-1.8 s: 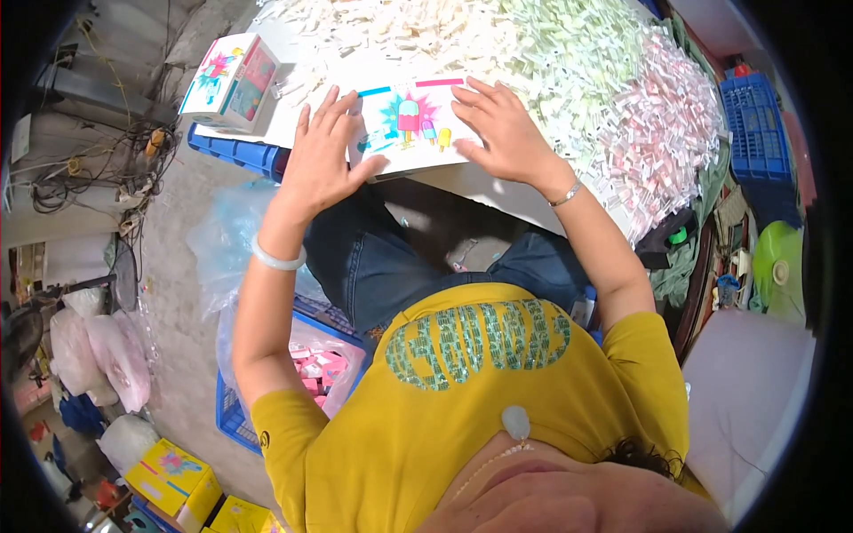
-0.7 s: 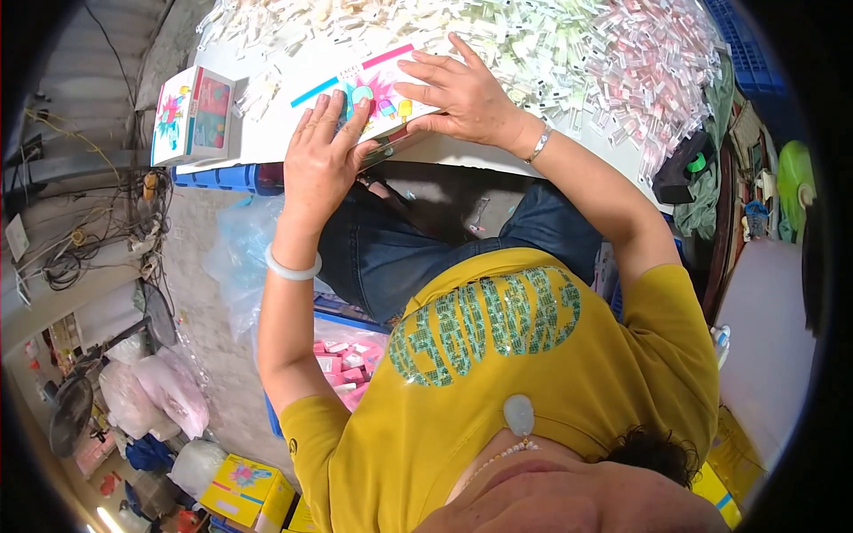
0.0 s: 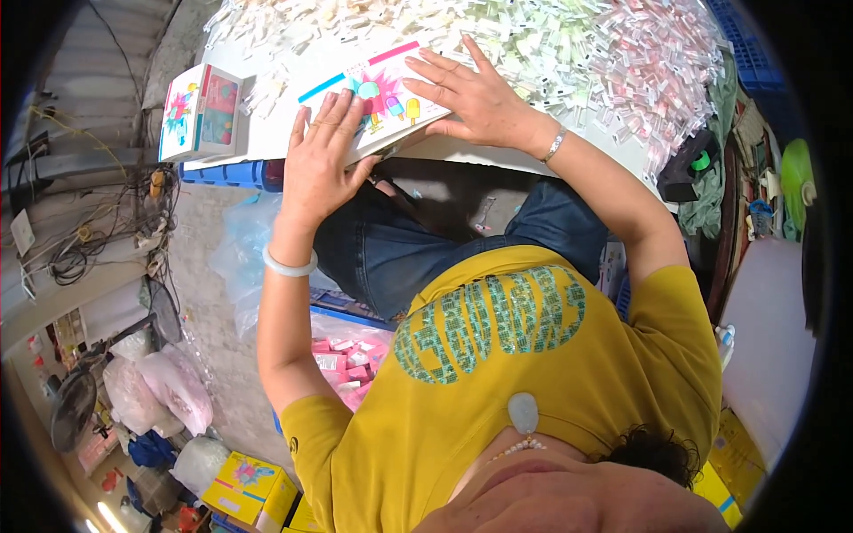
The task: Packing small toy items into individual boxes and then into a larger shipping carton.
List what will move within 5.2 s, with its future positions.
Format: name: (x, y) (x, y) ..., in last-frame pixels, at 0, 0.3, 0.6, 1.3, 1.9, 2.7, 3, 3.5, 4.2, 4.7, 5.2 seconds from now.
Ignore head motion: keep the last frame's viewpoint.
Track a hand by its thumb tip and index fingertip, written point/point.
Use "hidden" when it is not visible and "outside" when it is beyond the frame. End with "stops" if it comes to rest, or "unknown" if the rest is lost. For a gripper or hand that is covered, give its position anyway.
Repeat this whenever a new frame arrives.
white display box with popsicle print: (373, 103) (374, 102) (369, 102) (373, 92) (372, 81) (375, 88) (375, 86) (386, 83) (382, 97) (379, 98) (378, 87)
piece of clear tape: hidden hidden hidden hidden hidden hidden hidden hidden hidden (684, 201) (626, 177)
left hand: (377, 157)/(362, 102) (353, 154)/(349, 113) (341, 149)/(346, 116) (360, 152)/(347, 112) (359, 154)/(334, 115) (357, 151)/(359, 124) (378, 138)/(367, 118) (381, 127)/(383, 110) (360, 125)/(362, 107) (357, 126)/(359, 108) (367, 129)/(370, 113)
right hand: (431, 127)/(407, 85) (431, 123)/(410, 82) (427, 121)/(404, 83) (432, 77)/(424, 53) (365, 143)/(357, 134) (441, 97)/(420, 81) (440, 97)/(420, 85) (477, 128)/(468, 102) (694, 179)/(682, 182) (690, 202)/(684, 202) (623, 182)/(618, 187)

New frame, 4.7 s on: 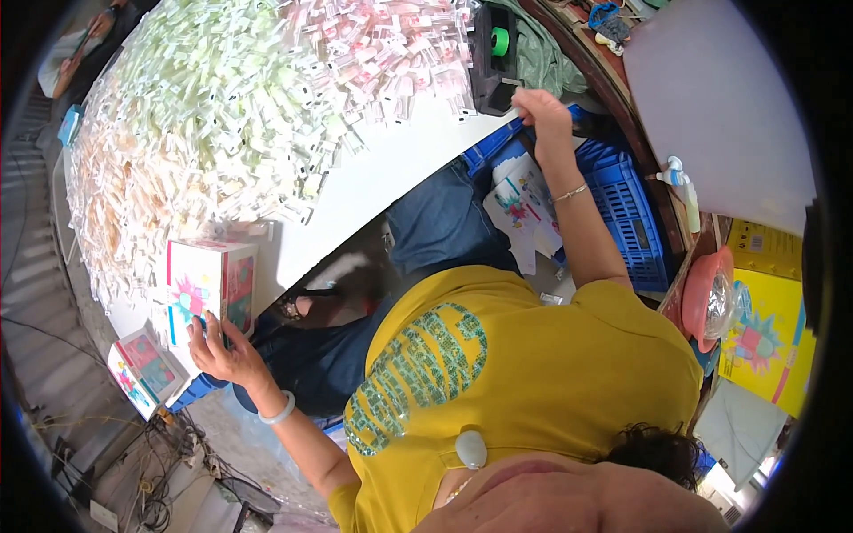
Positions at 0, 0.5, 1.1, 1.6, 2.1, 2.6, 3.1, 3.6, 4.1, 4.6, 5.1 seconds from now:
white display box with popsicle print: (209, 290) (201, 287) (195, 286) (192, 292) (195, 291) (206, 276) (158, 347) (183, 400) (183, 294) (199, 340) (199, 340)
large open yellow shipping carton: hidden hidden hidden hidden hidden outside outside outside outside outside (563, 487)
piece of clear tape: (514, 96) (439, 140) (219, 304) (224, 298) (236, 283) hidden hidden hidden hidden hidden hidden
left hand: (216, 321)/(204, 313) (223, 318)/(212, 311) (231, 310)/(211, 315) (233, 314)/(209, 301) (239, 302)/(201, 295) (238, 270)/(178, 254) (179, 325)/(135, 360) (205, 371)/(162, 419) (214, 288)/(160, 291) outside (529, 501)/(532, 505)
right hand: (520, 91)/(516, 97) (441, 146)/(440, 156) (223, 307)/(233, 310) (231, 301)/(241, 296) (248, 279)/(253, 272) (276, 256)/(286, 247) (266, 241)/(275, 224) (258, 219)/(253, 212) (272, 237)/(269, 234) (245, 240)/(248, 233) (290, 413)/(282, 409)

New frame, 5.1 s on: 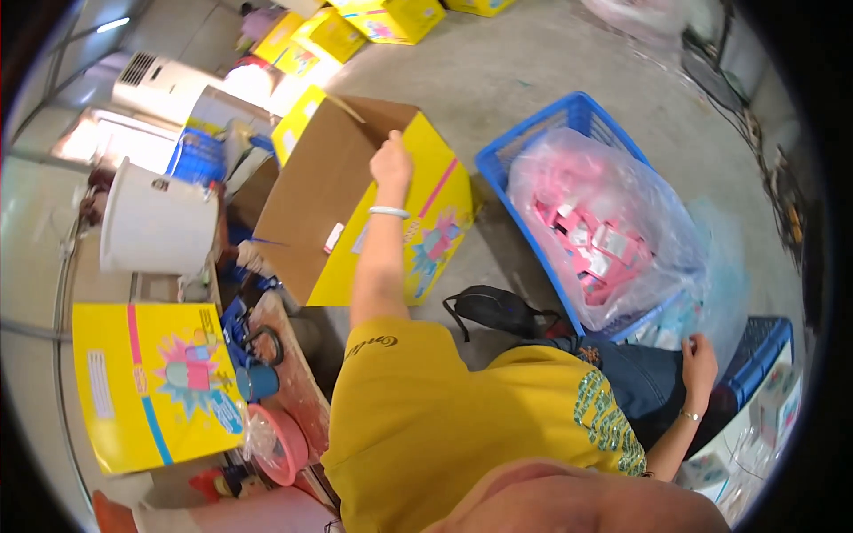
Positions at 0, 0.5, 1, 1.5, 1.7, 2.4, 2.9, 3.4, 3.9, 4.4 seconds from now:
large open yellow shipping carton: (363, 203) (365, 204) (376, 224) (399, 249) (397, 245) (397, 245) (397, 245) (397, 245) (407, 246) (445, 260)
small black bag with strap: (496, 310) (496, 310) (496, 310) (496, 310) (496, 310) (495, 316) (483, 358) stops
left hand: (400, 151)/(394, 144) (407, 153)/(402, 147) (389, 187)/(386, 168) (417, 247)/(416, 227) (483, 267)/(482, 256) (478, 338)/(475, 328) (468, 378)/(462, 376) (459, 240)/(444, 224) (464, 286)/(450, 277) (511, 332)/(496, 313)
right hand: (688, 342)/(694, 344) (694, 356)/(695, 369) (695, 367)/(697, 378) (694, 367)/(697, 377) (695, 368)/(698, 379) (699, 377)/(702, 384) (699, 372)/(701, 382) (694, 365)/(697, 375) stops

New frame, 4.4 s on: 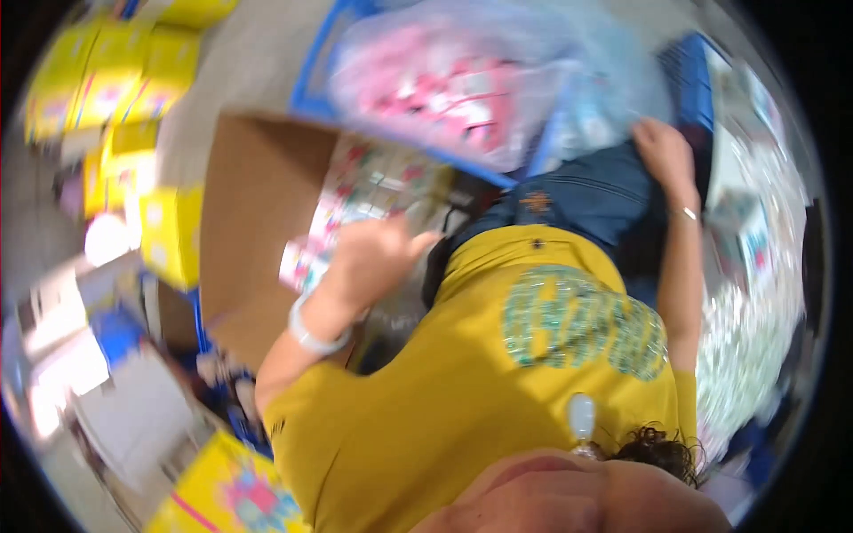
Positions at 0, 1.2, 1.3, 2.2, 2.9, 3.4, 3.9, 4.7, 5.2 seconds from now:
white display box with popsicle print: (737, 243) (757, 219) (750, 184) (315, 222) (313, 234) stops
left hand: (428, 240)/(398, 236) (755, 232)/(786, 185) unknown
right hand: (636, 127)/(645, 134) (610, 244)/(609, 237) (607, 245)/(605, 241) (615, 257)/(610, 258) (628, 265)/(626, 266) (614, 261)/(613, 260) (595, 259)/(596, 257) (600, 250)/(598, 246) (599, 256)/(599, 251)

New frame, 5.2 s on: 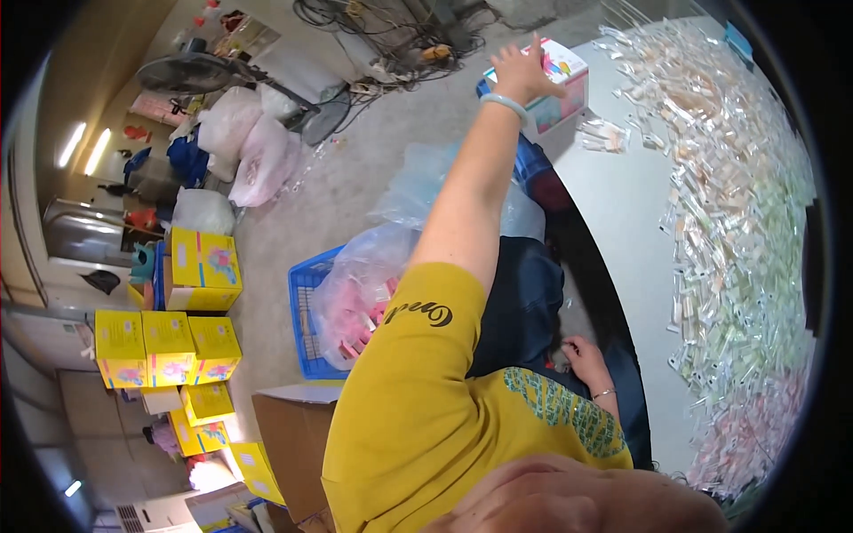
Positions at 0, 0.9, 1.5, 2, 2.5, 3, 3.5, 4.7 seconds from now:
white display box with popsicle print: (550, 84) (250, 449) (384, 461) (404, 463) (405, 446) (404, 442) hidden hidden
clear plastic bag of blue boxes: (433, 187) (433, 187) (433, 187) (433, 187) (433, 187) (433, 187) (433, 187) (453, 213)
left hand: (561, 97)/(529, 37) (217, 474)/(219, 453) (365, 470)/(371, 467) (386, 462)/(388, 477) (406, 457)/(387, 461) (417, 443)/(415, 434) (360, 438)/(355, 438) (413, 157)/(361, 153)
right hand: (565, 348)/(566, 341) (576, 338)/(578, 334) (590, 334)/(591, 330) (596, 333)/(596, 330) (596, 335)/(598, 331) (595, 341)/(597, 336) (577, 347)/(581, 341) (589, 376)/(594, 368)

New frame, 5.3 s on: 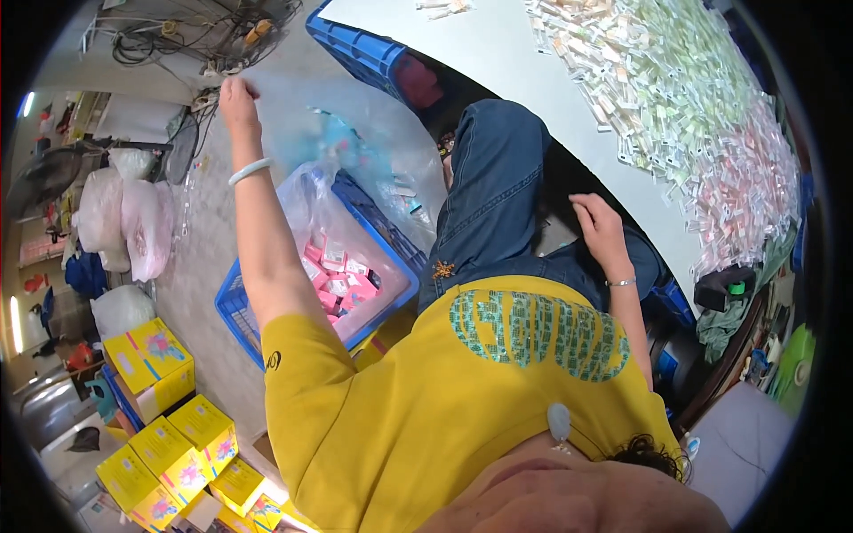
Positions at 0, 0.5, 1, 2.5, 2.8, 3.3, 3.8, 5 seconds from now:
clear plastic bag of blue boxes: (349, 144) (372, 132) (348, 135) (346, 121) (348, 131) (334, 127) (285, 137) (285, 137)
bunch of small blue boxes: hidden hidden hidden hidden (337, 120) (262, 146) (575, 64) (677, 44)
left hand: (236, 81)/(244, 84) (302, 78)/(299, 86) (292, 150)/(282, 134) (346, 109)/(349, 92) (331, 142)/(338, 121) (225, 194)/(229, 127) (529, 53)/(522, 34) outside
right hand: (577, 208)/(574, 201) (407, 101)/(403, 72) (375, 50)/(373, 44) (374, 56)/(370, 56) (363, 48)/(361, 48) (417, 77)/(417, 46) (676, 125)/(635, 62) (725, 89)/(726, 97)

